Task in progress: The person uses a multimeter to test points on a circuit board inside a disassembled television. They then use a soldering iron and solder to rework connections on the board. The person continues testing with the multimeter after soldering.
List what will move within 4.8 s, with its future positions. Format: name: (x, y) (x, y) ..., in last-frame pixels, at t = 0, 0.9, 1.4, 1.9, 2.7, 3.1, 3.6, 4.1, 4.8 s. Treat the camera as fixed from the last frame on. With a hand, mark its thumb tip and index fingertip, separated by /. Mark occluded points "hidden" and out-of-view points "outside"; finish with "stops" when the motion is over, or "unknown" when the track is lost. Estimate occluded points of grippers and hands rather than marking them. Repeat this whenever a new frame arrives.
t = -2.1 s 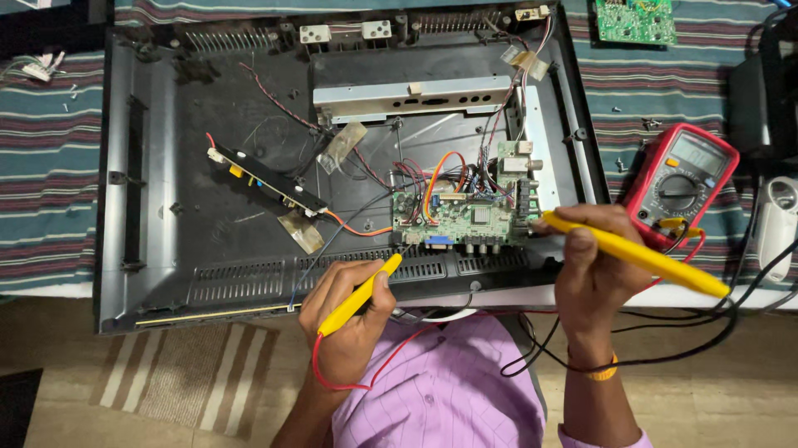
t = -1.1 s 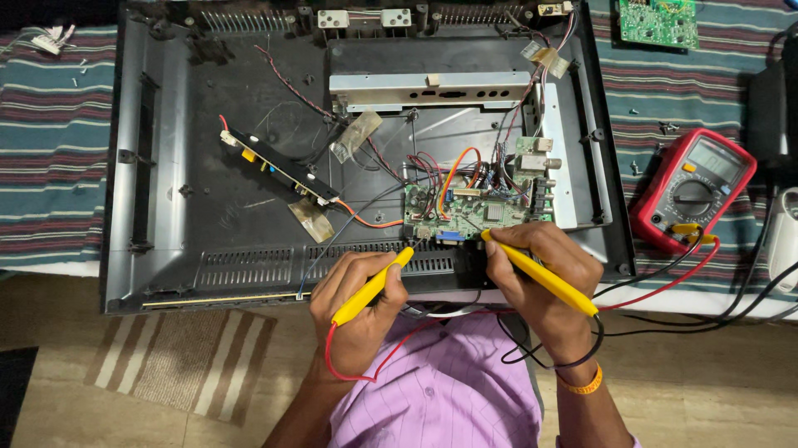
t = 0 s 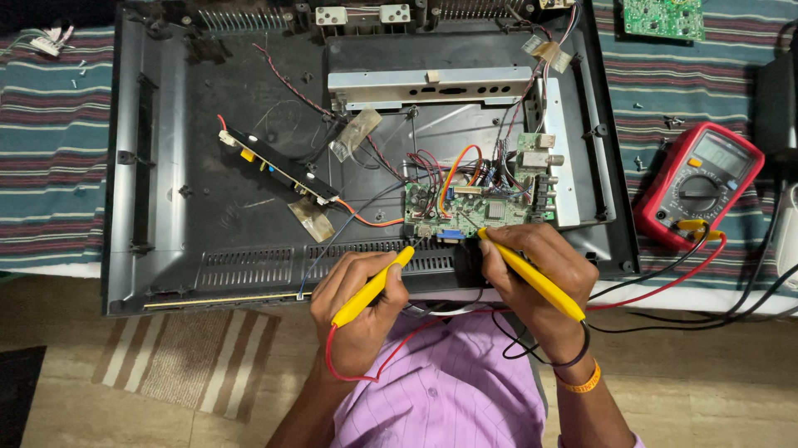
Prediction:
yellow probe with red lead: (372, 287) (371, 288) (371, 289) (371, 288) (372, 292) (375, 297) (366, 337) (388, 359) (406, 357)
yellow probe with black lead: (532, 275) (533, 276) (533, 276) (533, 278) (534, 283) (553, 293) hidden hidden hidden
left hand: (399, 267)/(390, 258) (399, 266)/(388, 258) (398, 268)/(387, 260) (399, 267)/(388, 259) (399, 271)/(390, 262) (401, 278)/(394, 267) (393, 311)/(390, 293) (415, 334)/(413, 315) (430, 328)/(424, 309)
right hand: (488, 242)/(495, 232) (488, 241)/(495, 233) (488, 242)/(496, 234) (490, 241)/(499, 236) (492, 247)/(501, 239) (512, 253)/(522, 250) outside/(678, 441) (660, 440)/(677, 444) (663, 405)/(698, 409)

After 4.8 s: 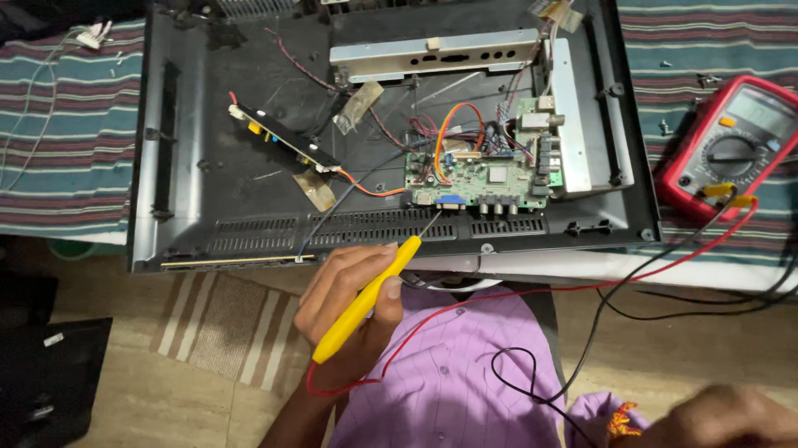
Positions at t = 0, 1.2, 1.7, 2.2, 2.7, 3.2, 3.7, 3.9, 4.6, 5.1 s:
yellow probe with red lead: (367, 300) outside hidden hidden hidden hidden hidden hidden outside outside
left hand: (393, 275)/(386, 256) (472, 329)/(469, 308) (420, 329)/(414, 317) (445, 333)/(440, 295) (450, 339)/(439, 322) (452, 352)/(438, 334) (444, 357)/(432, 347) (382, 319)/(368, 307) (362, 278)/(354, 269) (361, 270)/(353, 263)
right hand: (648, 367)/(686, 372) outside unknown

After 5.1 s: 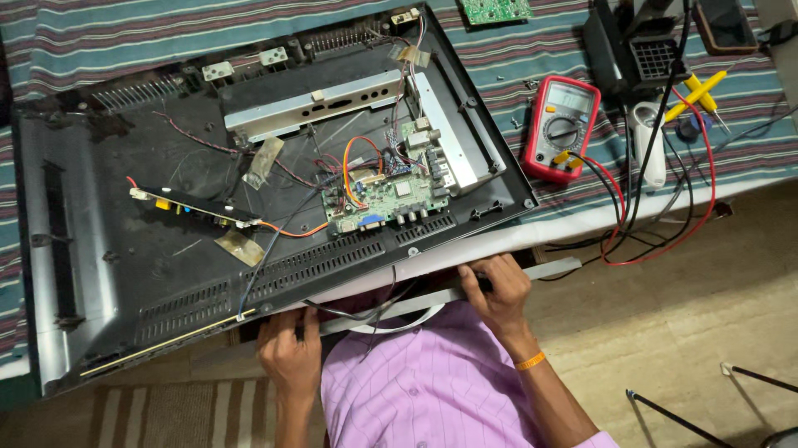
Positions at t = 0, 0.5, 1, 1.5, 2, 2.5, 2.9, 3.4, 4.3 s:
wooden drawer with white handle: (393, 300) (398, 300) (395, 311) (403, 347) (406, 343) (402, 340) (402, 310) (402, 310) hidden
metal tweezers: hidden hidden hidden hidden hidden (479, 346) (540, 341) (607, 317) (510, 47)
left hand: (309, 307)/(299, 303) (310, 310)/(300, 303) (311, 329)/(302, 342) (332, 414)/(323, 434) (337, 420)/(327, 436) (326, 410)/(320, 419) outside (446, 389)/(442, 393) (416, 231)/(415, 240)
right hand: (462, 263)/(472, 272) (469, 268)/(477, 273) (464, 303)/(469, 303) (499, 342)/(492, 330) (432, 318)/(435, 299) (495, 346)/(488, 336) (609, 349)/(592, 341) (614, 339)/(601, 297) (505, 68)/(504, 60)

